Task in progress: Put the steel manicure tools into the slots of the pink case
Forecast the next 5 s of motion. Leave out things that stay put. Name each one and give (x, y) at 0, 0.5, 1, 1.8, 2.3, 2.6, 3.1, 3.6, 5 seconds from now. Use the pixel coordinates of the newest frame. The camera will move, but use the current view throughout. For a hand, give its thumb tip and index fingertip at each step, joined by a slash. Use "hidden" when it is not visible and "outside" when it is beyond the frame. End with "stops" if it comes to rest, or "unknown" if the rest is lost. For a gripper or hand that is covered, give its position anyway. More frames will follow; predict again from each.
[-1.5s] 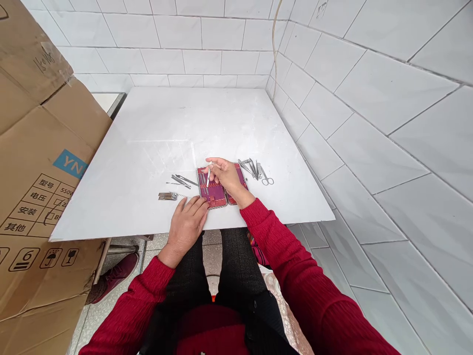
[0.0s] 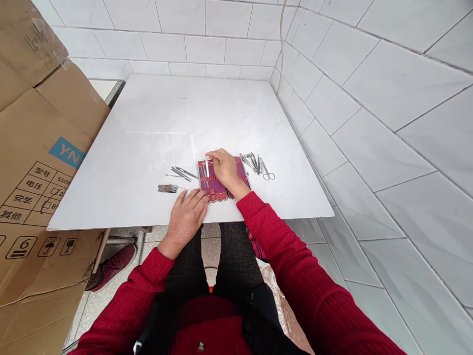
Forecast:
thin steel ear pick: (173, 176) (173, 176) (173, 176) (173, 176) (173, 176) (173, 176) (181, 174) (210, 158) (207, 173)
right hand: (214, 159)/(204, 157) (217, 160)/(205, 158) (216, 163)/(205, 166) (216, 162)/(205, 162) (188, 179)/(189, 183) (180, 176)/(182, 178) (186, 174)/(184, 176) (207, 162)/(207, 148) (215, 164)/(204, 166)

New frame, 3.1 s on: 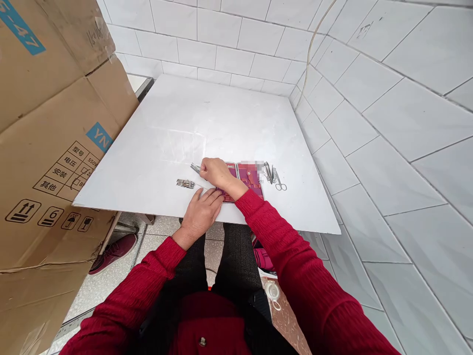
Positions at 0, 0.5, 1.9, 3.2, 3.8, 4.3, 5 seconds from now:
thin steel ear pick: (200, 171) (229, 159) (223, 173) hidden (223, 177) stops
slender steel pick: hidden (200, 170) (200, 170) (195, 168) (231, 164) (231, 165) (227, 169)
right hand: (204, 171)/(201, 173) (227, 163)/(227, 150) (232, 166)/(221, 166) (200, 181)/(198, 182) (233, 165)/(230, 152) (231, 167)/(226, 154) (230, 168)/(224, 158)

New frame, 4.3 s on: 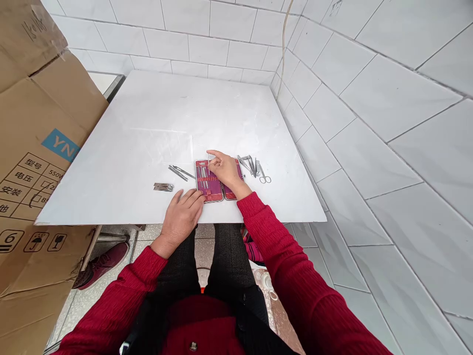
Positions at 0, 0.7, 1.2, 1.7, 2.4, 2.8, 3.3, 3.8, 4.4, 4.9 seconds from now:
slender steel pick: (212, 164) (208, 168) (206, 170) (206, 173) (207, 176) hidden hidden hidden hidden (206, 177)
flat steel nail file: (178, 174) (178, 174) (178, 174) (178, 174) (178, 174) (178, 174) (178, 174) (174, 178) (204, 164) (211, 166)
right hand: (211, 165)/(205, 152) (210, 166)/(205, 156) (210, 167)/(204, 169) (211, 166)/(205, 168) (213, 163)/(208, 163) (200, 168)/(195, 168) (179, 174)/(181, 178) (179, 178)/(178, 179) (202, 164)/(204, 165) (211, 165)/(207, 154)

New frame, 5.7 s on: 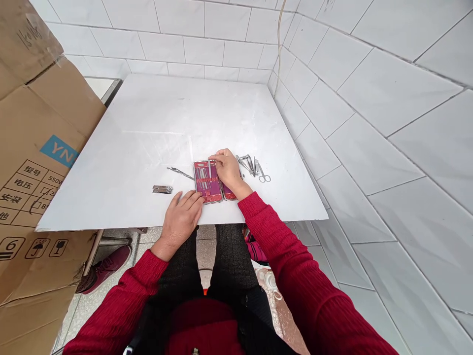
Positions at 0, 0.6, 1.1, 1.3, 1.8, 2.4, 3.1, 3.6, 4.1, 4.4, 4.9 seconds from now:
steel cuticle pusher: (183, 173) (183, 173) (183, 173) (183, 173) (183, 173) (183, 173) (183, 173) (177, 174) (177, 171) (192, 164) (210, 162)
right hand: (218, 160)/(207, 160) (217, 165)/(206, 167) (216, 165)/(207, 168) (216, 165)/(207, 168) (218, 165)/(207, 167) (183, 173)/(185, 176) (182, 171)/(184, 175) (183, 176)/(184, 175) (185, 176)/(184, 177) (190, 170)/(194, 168) (206, 164)/(208, 158)

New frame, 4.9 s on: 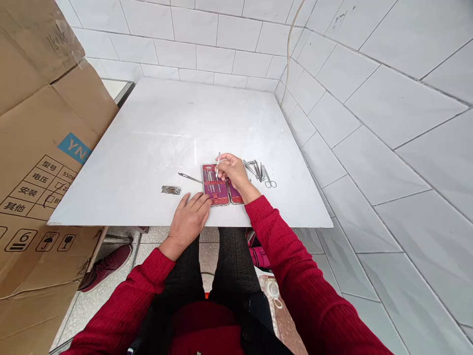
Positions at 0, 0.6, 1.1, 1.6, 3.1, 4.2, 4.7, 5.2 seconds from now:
steel cuticle pusher: (218, 165) (222, 163) (225, 164) (225, 167) (221, 171) (219, 177) stops
right hand: (215, 166)/(217, 161) (217, 160)/(219, 160) (224, 151)/(220, 162) (223, 157)/(227, 154) (221, 161)/(223, 161) (226, 166)/(216, 167) stops

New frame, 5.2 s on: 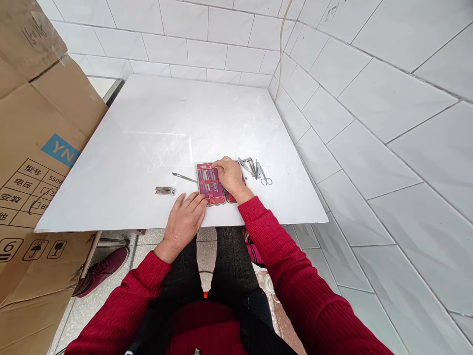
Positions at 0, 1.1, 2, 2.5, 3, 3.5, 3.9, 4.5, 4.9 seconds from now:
steel slanted cuticle knife: (185, 177) (177, 178) (180, 171) (213, 159) (221, 163) (228, 159) (226, 161) (226, 162) (222, 163)
right hand: (220, 166)/(211, 168) (187, 176)/(186, 177) (181, 170)/(183, 172) (209, 157)/(217, 158) (218, 149)/(219, 156) (222, 149)/(225, 155) (223, 150)/(222, 158) (222, 152)/(222, 156) (218, 155)/(217, 157)

